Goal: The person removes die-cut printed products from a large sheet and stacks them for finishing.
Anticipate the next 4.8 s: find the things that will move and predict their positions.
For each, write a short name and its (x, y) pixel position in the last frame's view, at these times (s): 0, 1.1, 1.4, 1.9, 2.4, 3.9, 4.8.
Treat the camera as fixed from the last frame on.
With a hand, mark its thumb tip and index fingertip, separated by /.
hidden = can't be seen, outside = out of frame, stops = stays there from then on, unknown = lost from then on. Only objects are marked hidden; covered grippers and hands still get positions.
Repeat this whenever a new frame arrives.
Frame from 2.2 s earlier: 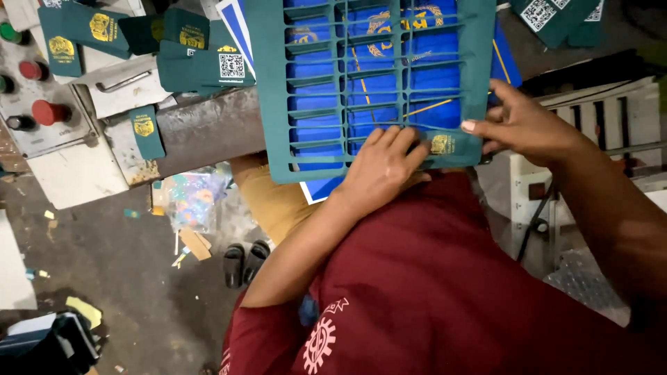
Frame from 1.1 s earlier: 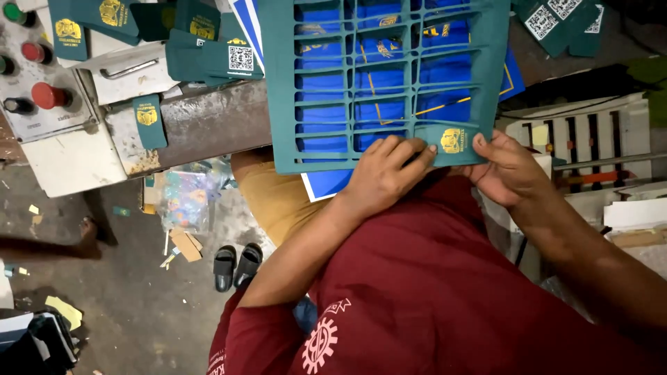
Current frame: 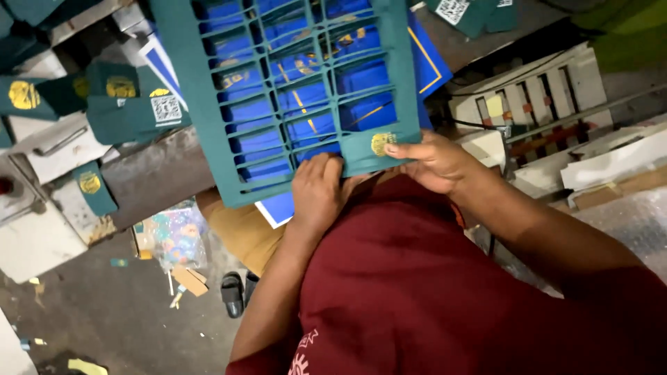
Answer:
teal die-cut grid sheets: (292, 78) (306, 93) (312, 85) (315, 70) (312, 56) stops
left hand: (365, 176)/(340, 171) (374, 176)/(379, 163) (374, 178)/(376, 168) (368, 179)/(371, 166) (372, 179)/(372, 168) (359, 139)/(329, 132) (347, 140)/(338, 124)
right hand: (390, 148)/(373, 135) (398, 136)/(383, 134) (404, 135)/(394, 133) (402, 132)/(385, 128) (396, 143)/(380, 139) (395, 149)/(382, 139) (392, 144)/(377, 143)

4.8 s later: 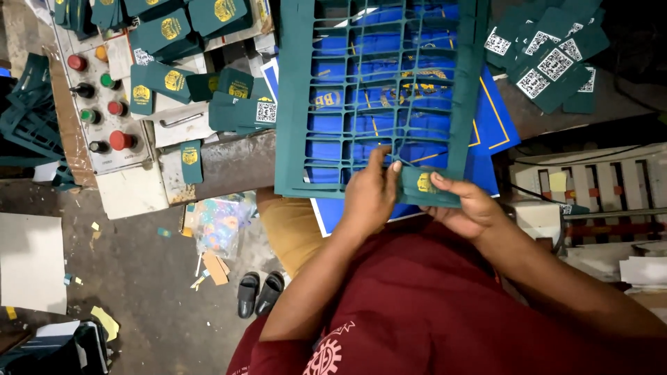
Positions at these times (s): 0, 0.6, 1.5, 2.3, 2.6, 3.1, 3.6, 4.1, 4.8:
teal die-cut grid sheets: (380, 92) (386, 97) (373, 98) (372, 111) (369, 110) (373, 116) (364, 114) (355, 114) (367, 114)
small stack of teal cards with gold logo: (423, 182) (420, 190) (427, 182) (426, 184) (424, 183) (426, 191) (417, 186) (409, 186) (404, 195)
left hand: (396, 165)/(390, 151) (392, 166)/(395, 158) (415, 177)/(389, 151) (409, 179)/(391, 152) (406, 178)/(390, 150) (414, 189)/(382, 157) (400, 185)/(378, 153) (391, 187)/(372, 154) (389, 188)/(378, 160)
right hand: (437, 177)/(422, 174) (435, 182)/(412, 181) (451, 170)/(443, 166) (462, 169)/(445, 167) (461, 169)/(437, 163) (460, 168)/(449, 171) (450, 161)/(436, 163) (443, 166)/(430, 168) (433, 172)/(409, 171)

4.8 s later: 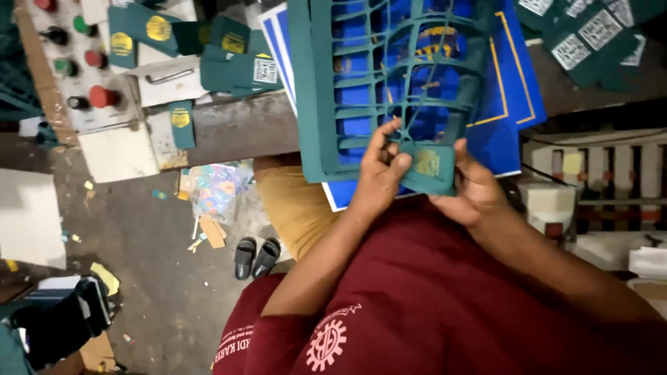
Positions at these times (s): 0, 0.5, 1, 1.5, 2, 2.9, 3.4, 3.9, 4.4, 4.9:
teal die-cut grid sheets: (391, 69) (397, 70) (411, 67) (421, 64) (421, 61) (447, 61) (440, 56) (441, 60) (439, 62) (438, 66)
small stack of teal cards with gold logo: (425, 162) (445, 151) (458, 156) (447, 150) (376, 103) hidden hidden hidden outside outside
left hand: (410, 154)/(397, 123) (428, 153)/(388, 112) (489, 185)/(450, 148) (443, 150)/(428, 143) (362, 97)/(351, 90) outside outside unknown
right hand: (462, 138)/(434, 136) (484, 138)/(470, 128) (484, 144)/(475, 131) (493, 137)/(482, 127) (491, 140)/(480, 131) (500, 151)/(487, 141) (492, 149)/(476, 139) (494, 150)/(476, 141) (494, 148)/(476, 139) (493, 157)/(476, 147)

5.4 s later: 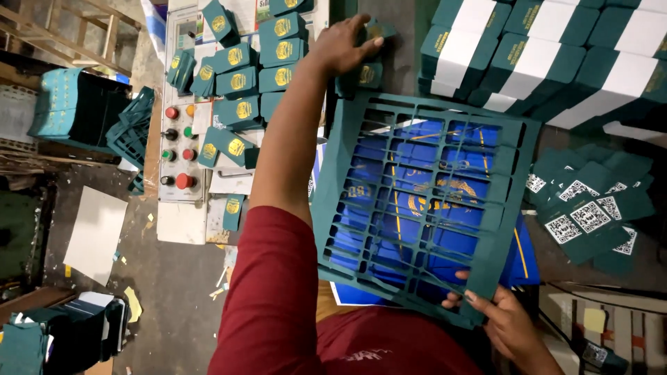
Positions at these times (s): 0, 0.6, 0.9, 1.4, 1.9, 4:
teal die-cut grid sheets: (425, 203) (425, 204) (425, 206) (430, 207) (426, 195) (267, 217)
small stack of teal cards with gold logo: (374, 34) (377, 42) (376, 47) (374, 50) hidden hidden
left hand: (378, 43)/(365, 17) (355, 54)/(367, 32) (355, 51)/(365, 43) (360, 54)/(368, 36) unknown
right hand: (471, 293)/(459, 277) (471, 293)/(460, 277) (472, 295)/(460, 279) (475, 295)/(464, 280) (474, 287)/(463, 272) (367, 248)/(353, 223)

